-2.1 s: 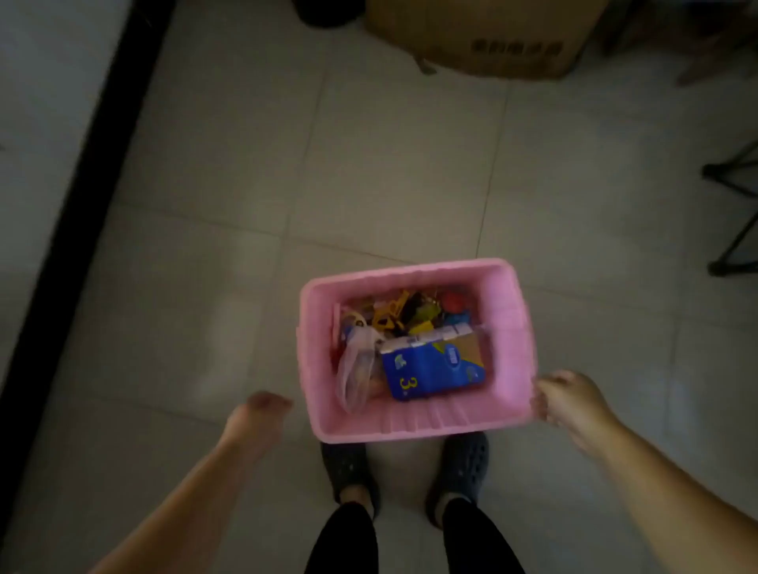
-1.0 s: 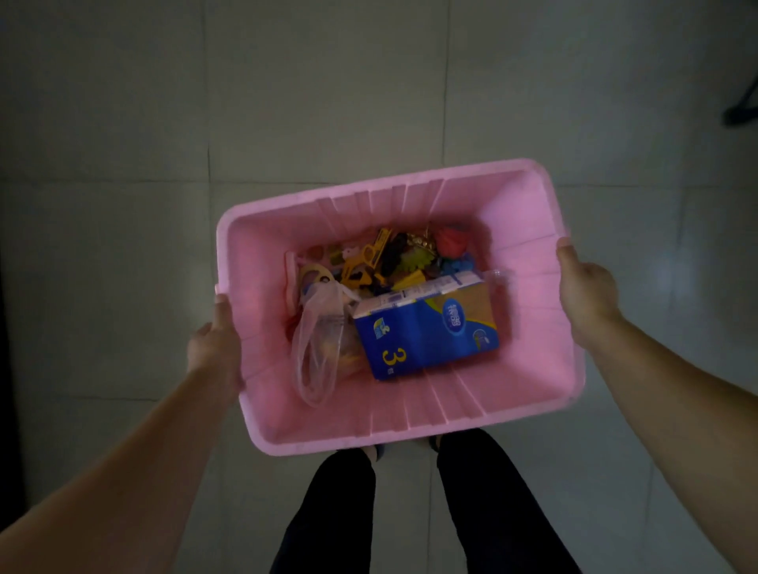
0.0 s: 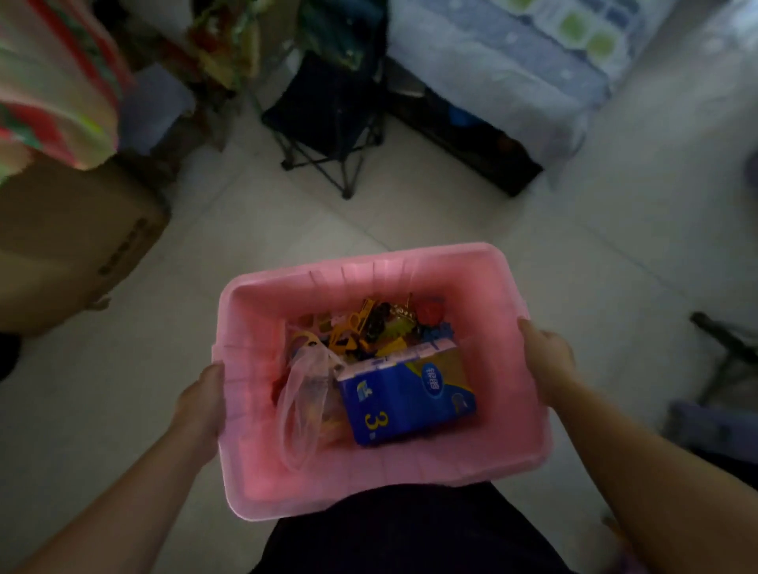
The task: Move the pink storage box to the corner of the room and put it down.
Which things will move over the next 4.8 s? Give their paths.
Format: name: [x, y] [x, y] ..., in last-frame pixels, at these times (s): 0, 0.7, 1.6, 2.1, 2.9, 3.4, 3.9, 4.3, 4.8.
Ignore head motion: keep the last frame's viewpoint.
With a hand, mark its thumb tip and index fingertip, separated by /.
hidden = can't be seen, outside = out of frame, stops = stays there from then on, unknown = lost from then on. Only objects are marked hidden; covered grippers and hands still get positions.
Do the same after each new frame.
pink storage box: [384, 379] [613, 322] [737, 182] outside outside outside outside outside outside
left hand: [225, 364]/[237, 381] [547, 207]/[526, 227] [682, 65]/[657, 90] outside outside outside outside outside outside
right hand: [520, 319]/[517, 351] [750, 381]/[715, 399] outside outside outside outside outside outside outside

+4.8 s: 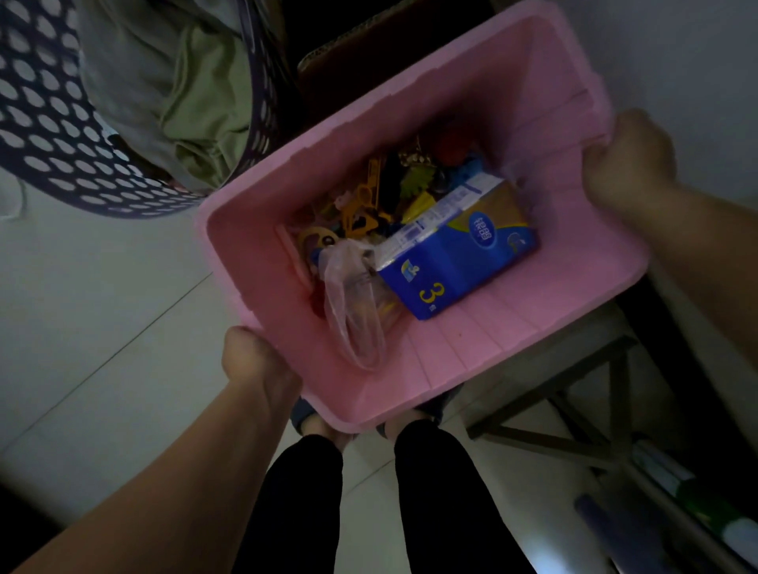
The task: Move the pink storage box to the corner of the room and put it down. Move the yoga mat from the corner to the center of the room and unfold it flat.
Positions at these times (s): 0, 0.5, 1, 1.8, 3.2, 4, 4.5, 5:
pink storage box: [423, 219] [419, 227] [431, 248] [431, 248] hidden hidden hidden hidden
left hand: [266, 331]/[267, 322] [239, 362]/[248, 377] unknown
right hand: [602, 143]/[622, 140] [569, 207]/[594, 177] unknown

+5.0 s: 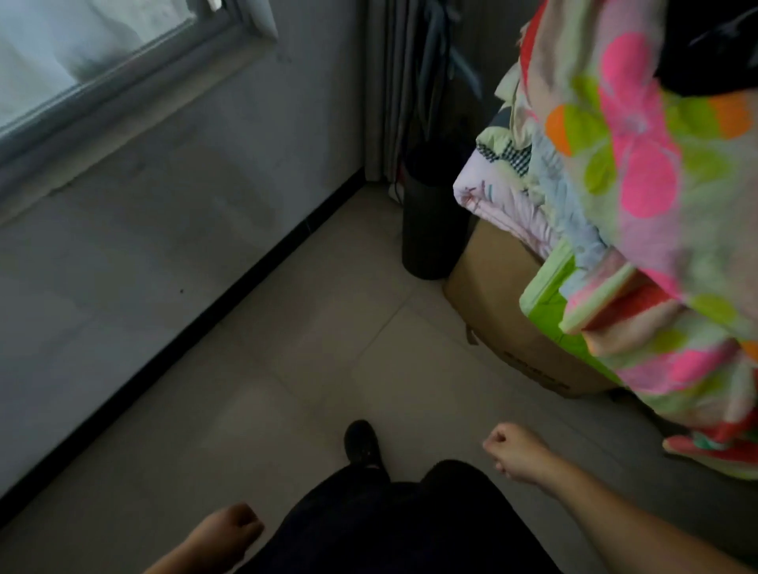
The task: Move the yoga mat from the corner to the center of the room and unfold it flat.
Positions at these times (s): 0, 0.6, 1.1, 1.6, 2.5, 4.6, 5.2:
black yoga mat: [434, 213] [434, 213] [434, 213] [436, 217] [368, 235] [449, 458] outside
left hand: [261, 526]/[260, 533] [339, 263]/[337, 269] [389, 195]/[384, 196] [423, 195]/[429, 188] [375, 191]/[376, 194] outside outside
right hand: [485, 447]/[493, 457] [482, 308]/[488, 306] [445, 219]/[446, 221] [434, 237]/[436, 239] [448, 235]/[459, 229] outside outside

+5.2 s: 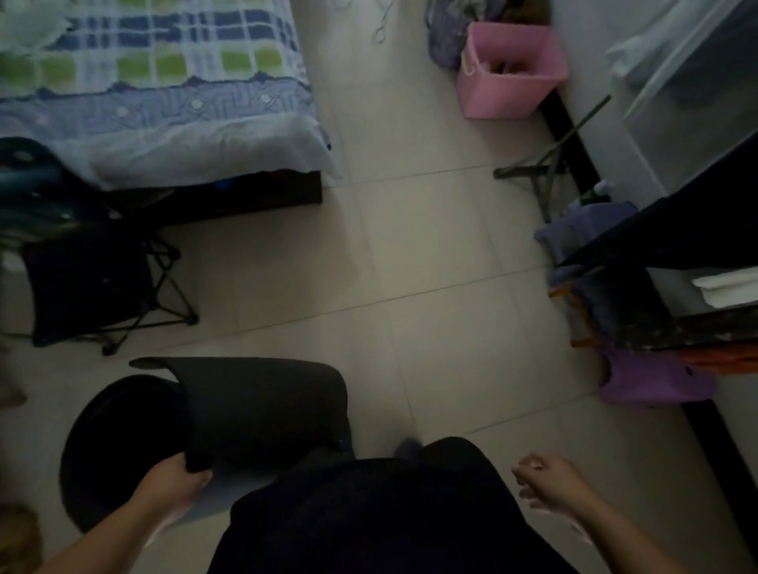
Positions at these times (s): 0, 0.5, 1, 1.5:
black yoga mat: [207, 436] [290, 339] [357, 304] [352, 319]
left hand: [207, 476]/[206, 467] [302, 365]/[305, 375] [386, 319]/[380, 323] [389, 321]/[373, 333]
right hand: [519, 481]/[524, 487] [601, 365]/[612, 359] [541, 218]/[548, 220] [459, 187]/[467, 184]

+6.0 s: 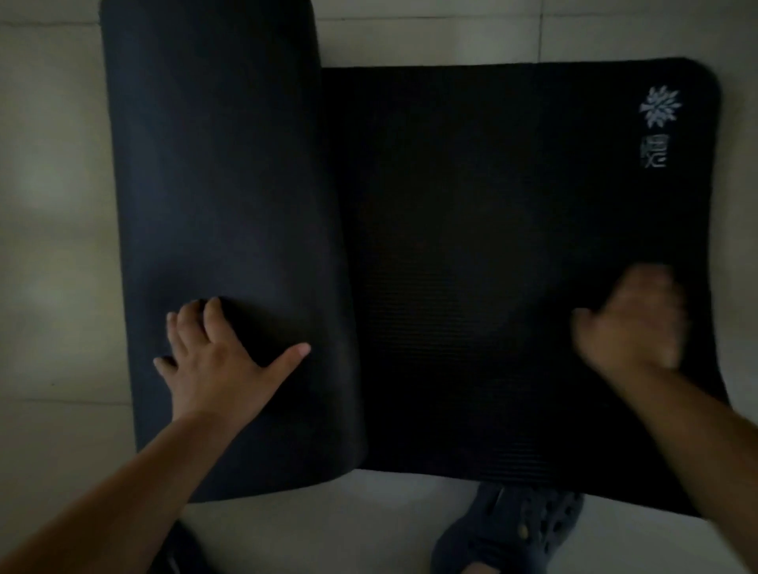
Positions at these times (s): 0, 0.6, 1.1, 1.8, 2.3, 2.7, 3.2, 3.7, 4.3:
black yoga mat: [379, 260] [352, 251] [255, 272] [172, 276] [110, 277] [8, 276] outside outside outside
left hand: [306, 348]/[218, 302] [349, 371]/[357, 324] [145, 413]/[159, 350] outside [11, 401]/[30, 336] outside outside outside outside
right hand: [573, 307]/[651, 278] [359, 367]/[387, 303] [272, 409]/[300, 339] [202, 404]/[246, 332] [124, 378]/[127, 310] [33, 384]/[52, 315] outside outside outside

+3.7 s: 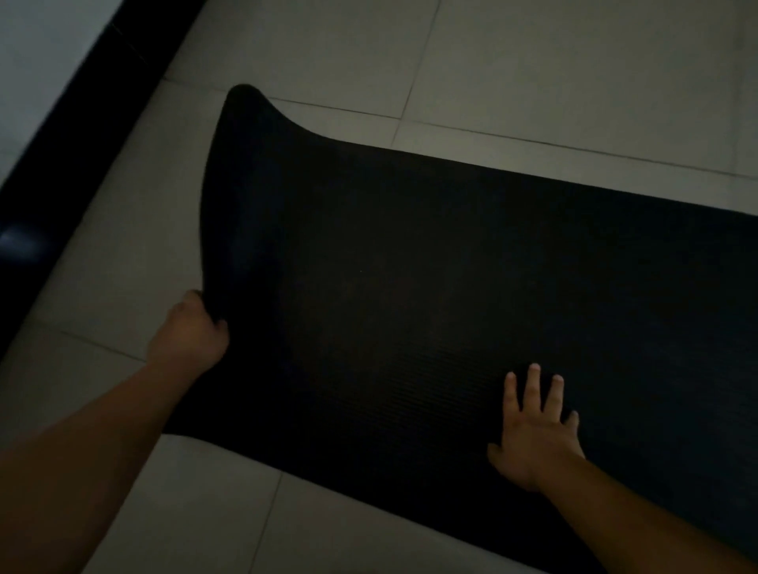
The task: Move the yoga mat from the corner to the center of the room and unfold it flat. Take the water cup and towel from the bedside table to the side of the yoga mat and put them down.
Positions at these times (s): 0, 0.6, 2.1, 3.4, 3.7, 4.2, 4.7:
black yoga mat: [497, 331] [449, 330] [731, 350] stops
left hand: [221, 323]/[195, 308] [306, 366]/[280, 312] unknown

